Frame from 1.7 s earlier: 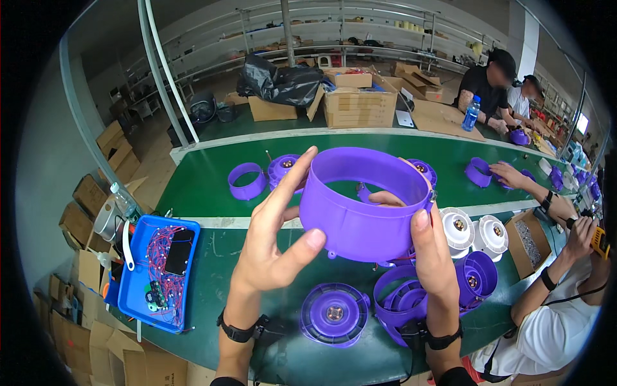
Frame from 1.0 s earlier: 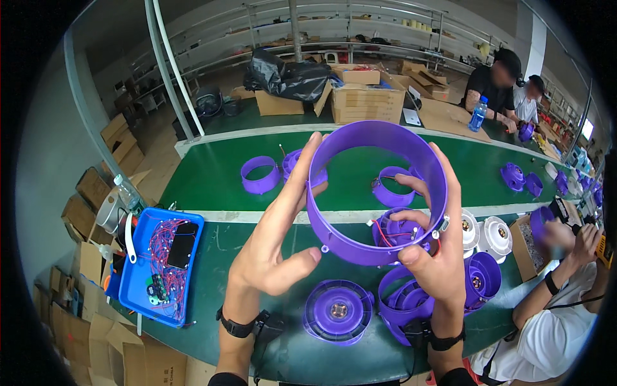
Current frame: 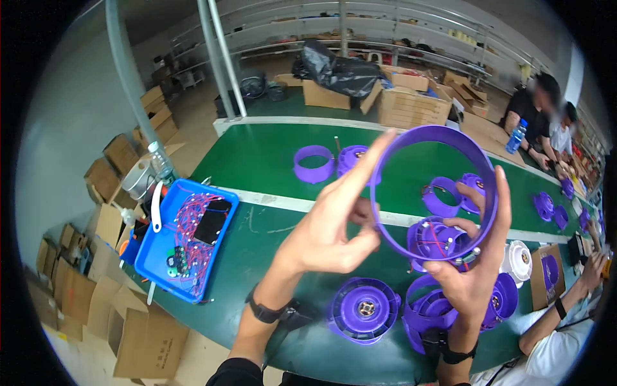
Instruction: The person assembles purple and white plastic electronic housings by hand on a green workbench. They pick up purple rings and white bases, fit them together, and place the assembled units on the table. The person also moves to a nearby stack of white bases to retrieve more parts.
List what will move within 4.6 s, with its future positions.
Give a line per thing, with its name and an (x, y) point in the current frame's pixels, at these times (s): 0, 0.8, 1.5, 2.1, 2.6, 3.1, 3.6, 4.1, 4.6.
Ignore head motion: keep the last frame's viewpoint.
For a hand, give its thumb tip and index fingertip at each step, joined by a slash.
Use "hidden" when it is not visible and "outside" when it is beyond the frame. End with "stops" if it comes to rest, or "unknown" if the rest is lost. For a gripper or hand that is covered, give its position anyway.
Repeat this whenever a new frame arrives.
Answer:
purple plastic ring with wire: (434, 193) (439, 196) (420, 220) (431, 219) (437, 218) (428, 219) (305, 144) (291, 167) (291, 167)
purple round motor base: (364, 310) (364, 310) (364, 310) (364, 310) (364, 310) (364, 310) (364, 310) (364, 310) (347, 259)
left hand: (377, 229)/(381, 135) (365, 236)/(387, 140) (392, 289)/(387, 146) (390, 273)/(398, 157) (390, 234)/(394, 151) (395, 251)/(403, 196) (295, 154)/(279, 138) (297, 178)/(291, 153) (339, 283)/(358, 233)
right hand: (413, 270)/(493, 171) (420, 267)/(494, 166) (457, 229)/(454, 180) (424, 260)/(461, 172) (433, 256)/(459, 174) (434, 247)/(459, 174) (457, 223)/(470, 177) (467, 224)/(474, 182) (480, 225)/(488, 186)

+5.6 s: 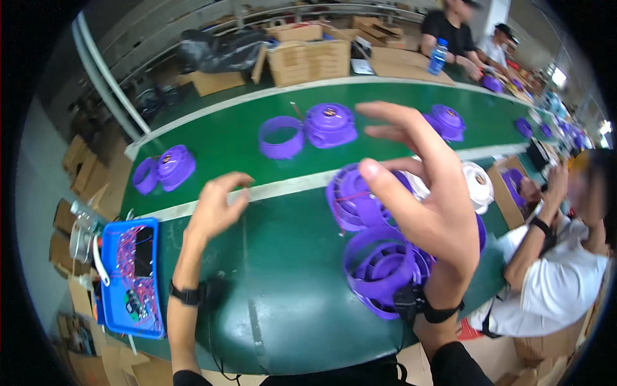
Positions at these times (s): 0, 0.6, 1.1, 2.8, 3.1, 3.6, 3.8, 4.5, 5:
purple plastic ring with wire: (379, 262) (385, 279) (258, 290) (204, 256) (255, 281) (258, 226) (273, 194) (256, 203) (269, 201)
purple round motor base: (389, 279) (380, 291) (302, 288) (276, 271) (296, 303) stops
left hand: (246, 194)/(250, 182) (381, 322)/(401, 295) (255, 314)/(236, 289) (160, 287)/(173, 271) (213, 323)/(218, 295) (298, 317)/(175, 165) (306, 272)/(210, 123) (224, 212)/(211, 139) (293, 261)/(220, 143)
right hand: (369, 167)/(366, 110) (491, 198)/(478, 109) (449, 176)/(444, 101) (375, 213)/(357, 143) (299, 253)/(267, 187) (344, 322)/(319, 96) (309, 216)/(317, 114) (280, 244)/(307, 119) (288, 225)/(307, 146)

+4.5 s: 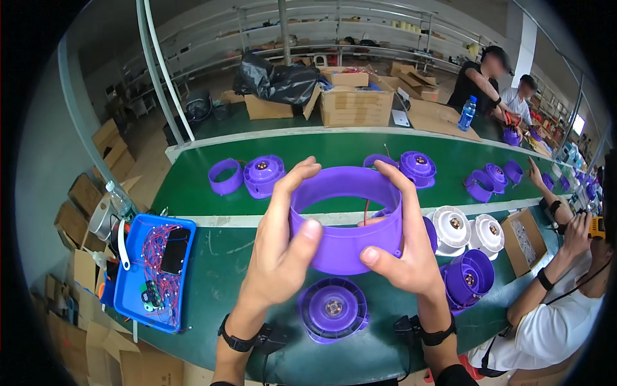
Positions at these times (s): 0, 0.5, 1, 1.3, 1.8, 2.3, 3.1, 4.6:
purple plastic ring with wire: (346, 220) (364, 219) (372, 216) (370, 221) (364, 222) (373, 214) (368, 224) (363, 230)
left hand: (321, 222)/(310, 166) (355, 270)/(322, 171) (371, 274)/(351, 187) (374, 277)/(362, 197) (372, 279)/(364, 201) (351, 279)/(321, 175) (325, 228)/(319, 167) (333, 251)/(296, 177)
right hand: (357, 252)/(380, 167) (365, 239)/(380, 187) (384, 234)/(388, 177) (426, 192)/(412, 164) (427, 195)/(428, 152) (371, 268)/(416, 149) (368, 271)/(395, 155) (389, 253)/(392, 158)

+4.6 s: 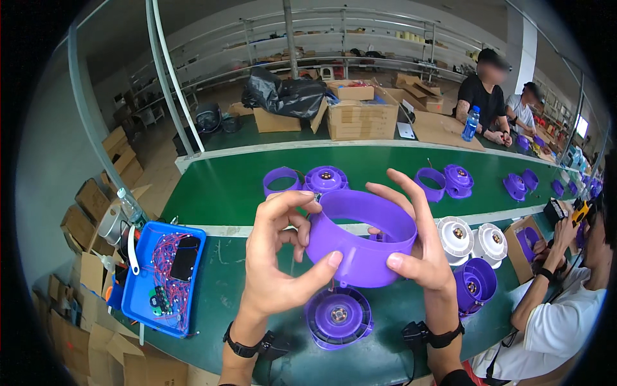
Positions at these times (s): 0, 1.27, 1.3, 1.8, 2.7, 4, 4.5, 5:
purple plastic ring with wire: (362, 238) (291, 177) (279, 174) (202, 196) (241, 195) stops
purple round motor base: (339, 317) (339, 317) (339, 317) (339, 317) (255, 213) (278, 193) stops
purple plastic ring with wire: hidden (417, 251) (417, 251) (417, 251) (417, 251) (377, 222) (384, 220) (397, 204)
left hand: (337, 259)/(303, 191) (311, 208)/(279, 184) (296, 198)/(264, 179) (210, 207)/(191, 194) (269, 215)/(253, 187) (330, 195)/(332, 167) (357, 231)/(351, 193) (313, 184)/(310, 175)
right hand: (388, 260)/(393, 172) (423, 207)/(426, 169) (428, 206)/(428, 171) (437, 203)/(431, 184) (423, 214)/(414, 202) (437, 225)/(432, 197) (398, 217)/(400, 174) (403, 217)/(423, 165)

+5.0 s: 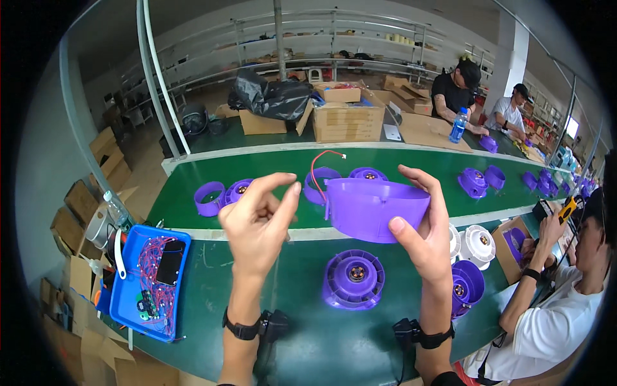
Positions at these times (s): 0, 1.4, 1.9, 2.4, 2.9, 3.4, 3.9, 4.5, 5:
purple plastic ring with wire: (378, 209) (351, 213) (351, 213) (360, 235) (372, 196) (381, 203) (369, 200) (357, 214) (348, 224)
left hand: (293, 188)/(290, 179) (338, 252)/(307, 167) (301, 211)/(320, 171) (301, 254)/(323, 187) (323, 239)/(324, 174) (346, 243)/(317, 162) (324, 219)/(309, 163) (356, 246)/(307, 163) (346, 262)/(320, 170)
right hand: (384, 222)/(407, 169) (422, 232)/(394, 183) (398, 260)/(410, 171) (414, 292)/(419, 223) (408, 210)/(404, 165) (389, 239)/(416, 161) (390, 227)/(409, 164) (367, 239)/(387, 176) (382, 222)/(370, 199)

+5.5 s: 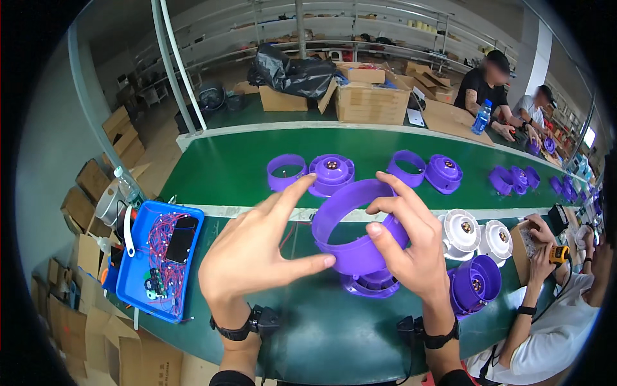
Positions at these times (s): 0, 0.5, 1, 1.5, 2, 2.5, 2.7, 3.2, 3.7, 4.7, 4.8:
purple plastic ring with wire: (360, 227) (291, 173) (214, 175) (219, 178) stops
purple round motor base: (370, 277) (370, 277) (370, 277) (375, 266) (269, 213) (277, 175) stops
purple plastic ring with wire: (477, 279) (477, 279) (477, 279) (477, 279) (477, 279) (477, 279) (477, 279) (412, 282) (336, 236) (384, 220) (385, 215)
purple round motor base: (471, 292) (471, 292) (471, 292) (471, 292) (471, 292) (471, 292) (471, 292) (467, 291) (368, 288) (380, 290) (380, 290)
left hand: (329, 266)/(308, 173) (299, 204)/(282, 137) (225, 178)/(210, 149) (377, 295)/(413, 247) (281, 223)/(281, 178) (349, 205)/(361, 181) (447, 299)/(469, 281) (393, 299)/(393, 289) (331, 248)/(326, 241) (362, 235)/(363, 224) (366, 209)/(366, 201)
right hand: (366, 229)/(375, 209) (399, 214)/(401, 182) (402, 213)/(402, 184) (418, 212)/(414, 182) (423, 215)/(416, 190) (373, 286)/(373, 267) (347, 357)/(348, 336) (385, 351)/(390, 336) (417, 312)/(409, 280) (398, 234)/(405, 163) (404, 220)/(406, 169)

